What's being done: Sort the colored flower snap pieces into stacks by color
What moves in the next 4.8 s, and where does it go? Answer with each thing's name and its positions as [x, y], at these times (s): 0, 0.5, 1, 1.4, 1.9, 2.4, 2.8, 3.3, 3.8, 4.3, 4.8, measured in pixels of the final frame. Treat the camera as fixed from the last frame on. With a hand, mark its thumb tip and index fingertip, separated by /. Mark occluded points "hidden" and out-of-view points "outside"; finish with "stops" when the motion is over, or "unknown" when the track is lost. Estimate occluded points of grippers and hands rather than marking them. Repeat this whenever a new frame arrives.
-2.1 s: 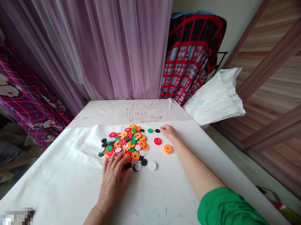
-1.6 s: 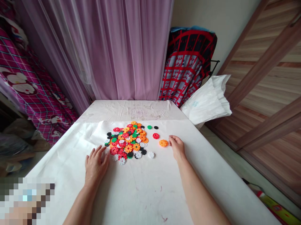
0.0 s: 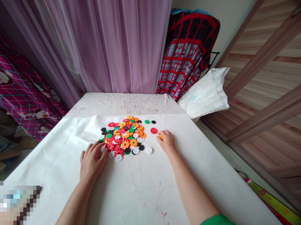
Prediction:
black flower piece: [142, 148] [142, 148] [146, 140] [154, 121] stops
white flower piece: [136, 150] [136, 150] [136, 150] [136, 150] [136, 150] [136, 150] [136, 150] [136, 151] [152, 148] [150, 149] [150, 150]
right hand: [158, 136]/[157, 135] [146, 143]/[146, 141] [146, 141]/[146, 138] [154, 122]/[154, 118] [156, 123]/[156, 119] [155, 123]/[155, 122] [155, 124]/[154, 123] [136, 154]/[136, 152] [153, 149]/[151, 147] [150, 153]/[145, 145] [151, 152]/[146, 149]

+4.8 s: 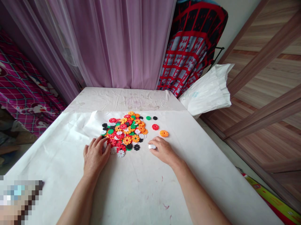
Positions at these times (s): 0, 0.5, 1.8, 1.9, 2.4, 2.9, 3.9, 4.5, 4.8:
black flower piece: [136, 147] [136, 147] [155, 117] [155, 117] [154, 117] [154, 117] hidden hidden hidden
black flower piece: [129, 146] [129, 146] [129, 146] [129, 146] [129, 146] [129, 148] [156, 116] stops
right hand: [152, 148]/[148, 145] [134, 150]/[137, 148] [156, 119]/[155, 116] [157, 120]/[155, 118] [138, 141]/[135, 138] [129, 151]/[131, 150] [157, 118]/[158, 116] [157, 121]/[156, 121] [145, 137]/[144, 140]

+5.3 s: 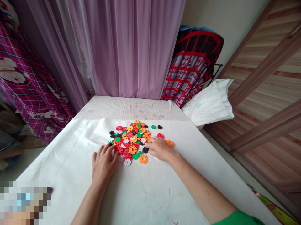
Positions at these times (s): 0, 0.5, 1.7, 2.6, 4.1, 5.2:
black flower piece: [145, 150] [147, 146] [147, 149] [161, 126] stops
right hand: [150, 150]/[145, 149] [151, 147]/[147, 143] [152, 149]/[147, 149] [163, 126]/[162, 128] [164, 129]/[161, 123] [167, 154]/[161, 152]

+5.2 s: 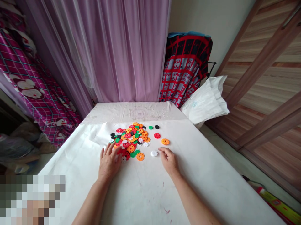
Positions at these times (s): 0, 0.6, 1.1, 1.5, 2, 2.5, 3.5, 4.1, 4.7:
orange flower piece: [131, 148] [134, 147] [150, 156] [169, 139] [166, 140] stops
left hand: [119, 153]/[122, 148] [133, 146]/[133, 147] [150, 152]/[146, 159] [123, 144]/[122, 143] [113, 145]/[111, 142] stops
right hand: [162, 152]/[158, 150] [162, 151]/[158, 149] [148, 161]/[147, 152] [168, 143]/[170, 138] [167, 145]/[169, 139] [165, 144]/[168, 141] [166, 147]/[171, 146] [162, 145]/[165, 145] [144, 155]/[145, 151]

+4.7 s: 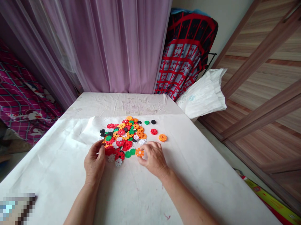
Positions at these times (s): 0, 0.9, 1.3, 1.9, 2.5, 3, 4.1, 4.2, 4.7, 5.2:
orange flower piece: [140, 153] [163, 136] [165, 137] hidden hidden hidden hidden hidden hidden hidden
orange flower piece: hidden hidden [145, 134] [165, 131] [164, 136] [163, 135] [163, 136] [163, 136] [163, 136] hidden
orange flower piece: hidden hidden hidden [143, 137] [143, 137] [143, 137] [143, 137] [143, 137] [169, 133] [164, 136]
right hand: [140, 154]/[142, 150] [163, 139]/[163, 136] [143, 135]/[143, 134] [162, 133]/[163, 129] [164, 139]/[164, 131] [162, 139]/[162, 132] [142, 141]/[142, 132] [141, 141]/[142, 133] [167, 136]/[171, 125] [162, 137]/[165, 126]

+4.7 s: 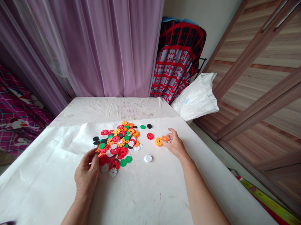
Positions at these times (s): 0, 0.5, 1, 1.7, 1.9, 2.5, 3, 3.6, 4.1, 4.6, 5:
stack of orange flower pieces: [159, 142] [159, 142] [159, 142] [159, 142] [159, 142] [159, 142] [159, 142] [162, 126] [165, 122] stops
orange flower piece: [165, 138] [160, 140] [159, 142] [159, 142] hidden hidden hidden hidden hidden hidden hidden
orange flower piece: hidden hidden [137, 143] [163, 135] [162, 139] [160, 140] [159, 140] [163, 126] [165, 122] stops
right hand: [163, 140]/[167, 130] [159, 143]/[161, 131] [135, 146]/[136, 141] [162, 139]/[165, 127] [161, 142]/[164, 131] [158, 145]/[160, 132] [158, 145]/[160, 134] [161, 128]/[165, 121] [163, 123]/[168, 116] [165, 123]/[172, 118] [164, 124]/[172, 118]

